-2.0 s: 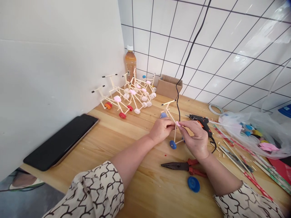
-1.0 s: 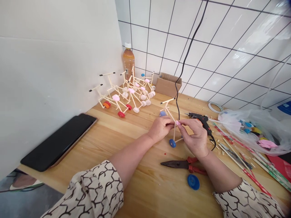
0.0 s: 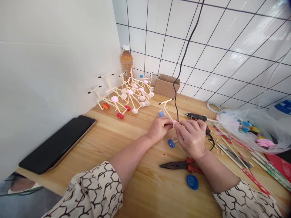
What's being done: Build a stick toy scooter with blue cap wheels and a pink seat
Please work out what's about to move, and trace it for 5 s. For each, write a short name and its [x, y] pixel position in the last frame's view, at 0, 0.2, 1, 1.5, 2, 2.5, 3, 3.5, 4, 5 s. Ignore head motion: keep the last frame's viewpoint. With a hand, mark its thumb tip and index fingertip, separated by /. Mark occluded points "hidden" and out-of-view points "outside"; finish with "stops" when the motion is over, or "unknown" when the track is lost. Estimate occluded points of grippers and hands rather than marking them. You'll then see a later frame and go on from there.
right hand: [177, 126]/[174, 125] [177, 126]/[174, 126] [177, 126]/[174, 125] [176, 125]/[179, 122] [176, 123]/[177, 125] [175, 123]/[176, 123] [175, 123]/[176, 124] [178, 126]/[178, 124] [178, 124]/[178, 124] [179, 125]/[179, 128]

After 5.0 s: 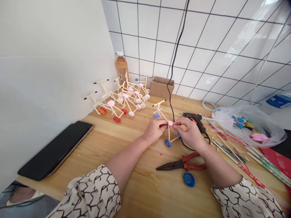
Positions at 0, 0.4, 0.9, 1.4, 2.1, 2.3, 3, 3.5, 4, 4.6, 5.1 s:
left hand: [168, 125]/[172, 126] [168, 125]/[172, 126] [168, 125]/[172, 126] [166, 125]/[172, 127] [167, 125]/[171, 128] [168, 125]/[172, 127] [167, 124]/[170, 124] [165, 124]/[166, 123] [165, 122]/[166, 119] [167, 122]/[168, 118] [169, 122]/[169, 120]
right hand: [173, 125]/[174, 128] [173, 125]/[173, 127] [171, 124]/[173, 126] [169, 122]/[170, 124] [169, 122]/[170, 126] [169, 120]/[171, 121] [171, 124]/[173, 124] [170, 126]/[171, 125] [170, 124]/[170, 124] stops

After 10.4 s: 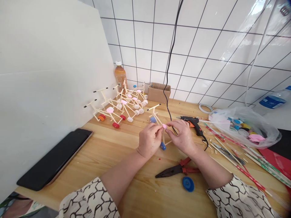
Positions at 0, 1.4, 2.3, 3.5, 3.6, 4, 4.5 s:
right hand: [166, 128]/[165, 127] [166, 128]/[167, 128] [167, 129]/[167, 127] [168, 133]/[168, 133] [168, 133]/[168, 135] [165, 129]/[167, 127] [163, 127]/[167, 128]

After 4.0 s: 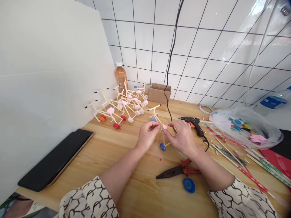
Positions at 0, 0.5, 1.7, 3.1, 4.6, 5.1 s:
left hand: [161, 127]/[161, 127] [164, 126]/[165, 128] [164, 126]/[162, 129] [163, 126]/[165, 125] stops

